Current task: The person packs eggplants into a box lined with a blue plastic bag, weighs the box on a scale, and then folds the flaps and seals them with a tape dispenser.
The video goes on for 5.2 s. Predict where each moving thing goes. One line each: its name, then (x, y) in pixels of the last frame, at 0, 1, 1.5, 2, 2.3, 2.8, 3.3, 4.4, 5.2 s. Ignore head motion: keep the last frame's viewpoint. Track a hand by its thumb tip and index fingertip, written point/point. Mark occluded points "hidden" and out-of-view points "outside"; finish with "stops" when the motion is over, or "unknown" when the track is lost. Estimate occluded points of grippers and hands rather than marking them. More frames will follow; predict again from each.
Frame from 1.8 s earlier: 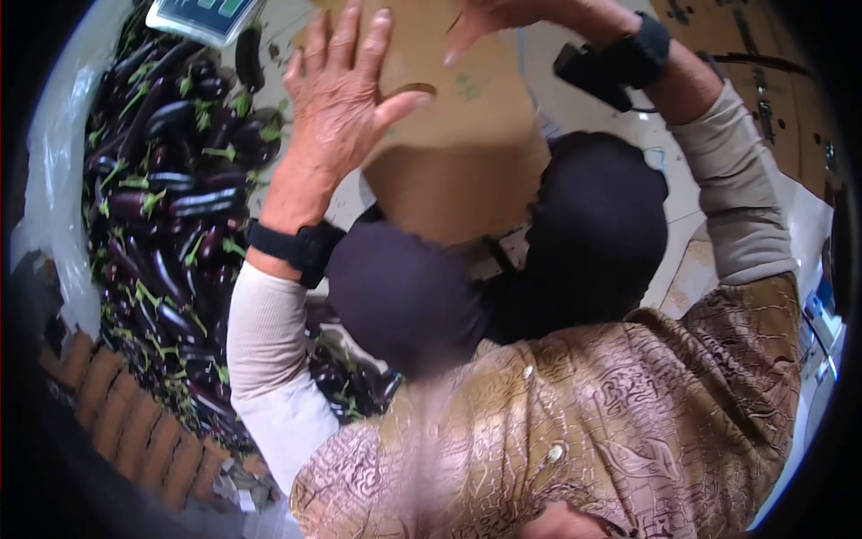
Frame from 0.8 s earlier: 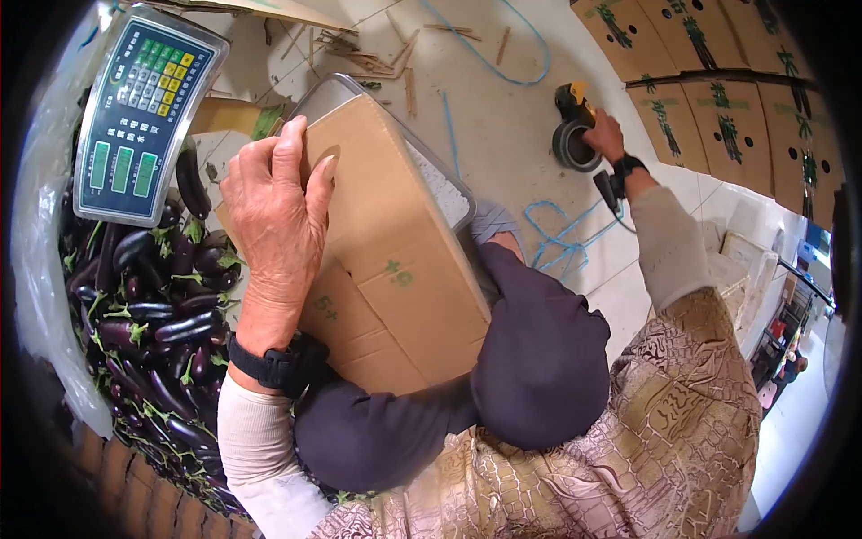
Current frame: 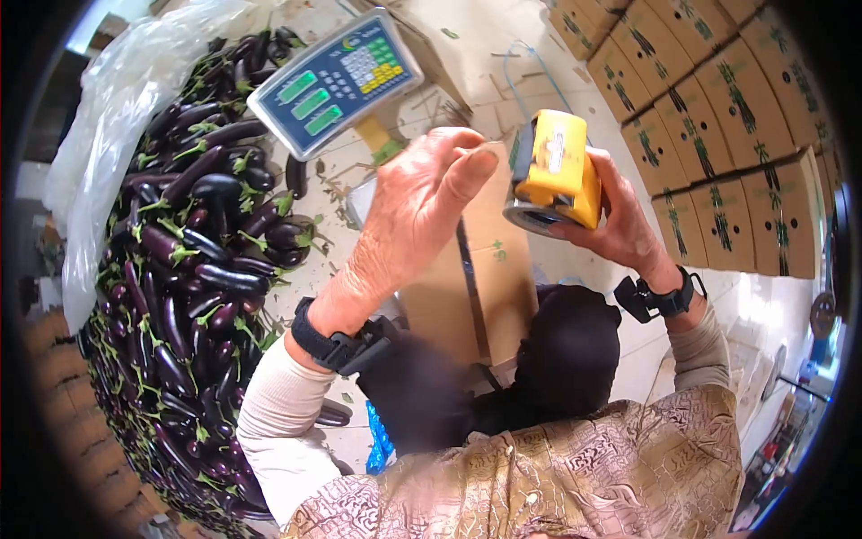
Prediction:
brown cardboard box: (469, 256) (469, 256) (469, 256) (472, 250) (473, 248) (456, 249) (463, 255) (458, 248) (445, 249)
yellow tape dispenser: (552, 172) (467, 247) (467, 253) (471, 247) (476, 248) (477, 251) (475, 252) (551, 238) (467, 236)
left hand: (492, 154)/(471, 144) (326, 257)/(331, 270) (352, 256)/(352, 267) (407, 254)/(403, 249) (398, 236)/(396, 228) (443, 173)/(424, 136) (476, 172)/(490, 140) (427, 167)/(417, 138) (369, 223)/(387, 229)
right hand: (551, 230)/(568, 152) (506, 278)/(476, 215) (506, 274)/(471, 221) (506, 261)/(477, 213) (510, 263)/(482, 214) (514, 262)/(484, 214) (517, 259)/(490, 216) (567, 255)/(557, 217) (504, 240)/(484, 206)

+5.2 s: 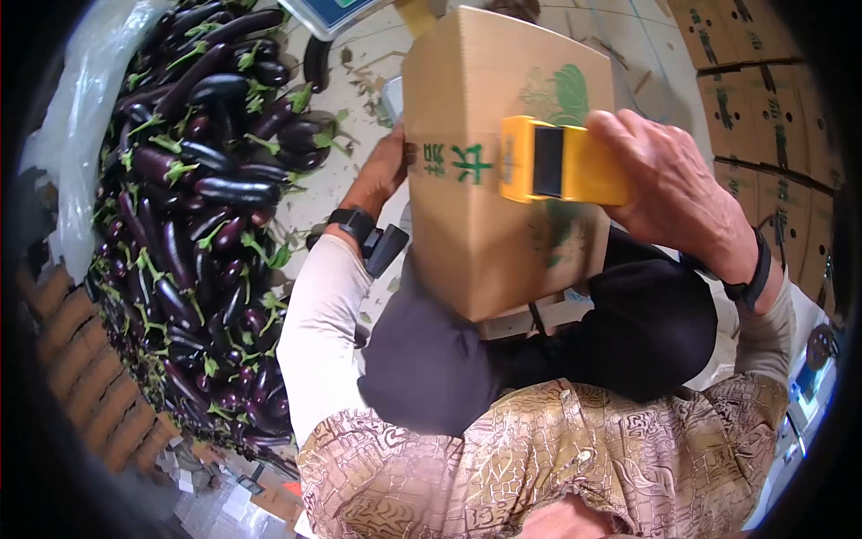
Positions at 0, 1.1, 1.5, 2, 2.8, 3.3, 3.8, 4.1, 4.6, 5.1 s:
brown cardboard box: (501, 162) (459, 161) (456, 158) (456, 159) (502, 157) (457, 159) (429, 156) stops
yellow tape dispenser: (563, 162) (622, 169) (624, 180) (604, 167) (589, 164) (439, 170) (560, 164) (639, 182) (620, 175) (555, 150)
left hand: (411, 122)/(431, 130) (372, 119)/(375, 119) (370, 120)/(372, 124) (366, 121)/(380, 131) (418, 138)/(426, 134) (383, 110)/(381, 91) (347, 115)/(348, 111) (341, 110)/(341, 119) (343, 111)/(344, 112) (346, 111)/(348, 105)
right hand: (613, 178)/(602, 129) (639, 199)/(645, 149) (644, 201)/(647, 155) (614, 190)/(613, 147) (622, 184)/(625, 140) (519, 181)/(499, 125) (603, 188)/(609, 139) (650, 209)/(667, 169) (635, 195)/(641, 164) (548, 164)/(545, 148)

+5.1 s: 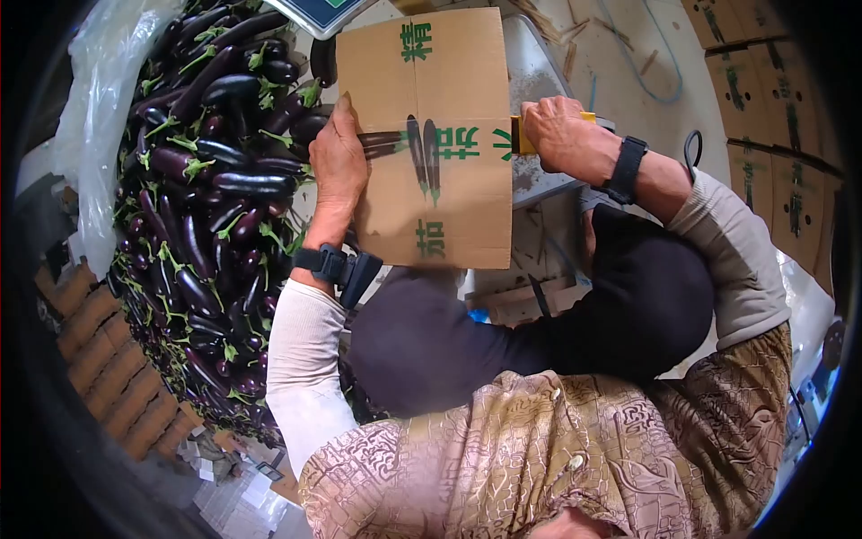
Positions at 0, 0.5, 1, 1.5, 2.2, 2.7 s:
brown cardboard box: (426, 137) (431, 139) (501, 147) (539, 143) (474, 129) (497, 160)
yellow tape dispenser: (555, 132) (566, 122) (695, 98) (642, 91) (662, 99) (655, 147)
left hand: (343, 104)/(348, 98) (341, 103)/(353, 102) (547, 136)/(499, 45) (439, 125)/(427, 109) (344, 104)/(364, 111) (376, 89)/(364, 80)
right hand: (548, 147)/(545, 130) (540, 143)/(542, 134) (698, 85)/(690, 83) (655, 68)/(632, 69) (688, 86)/(637, 61) (683, 149)/(648, 104)

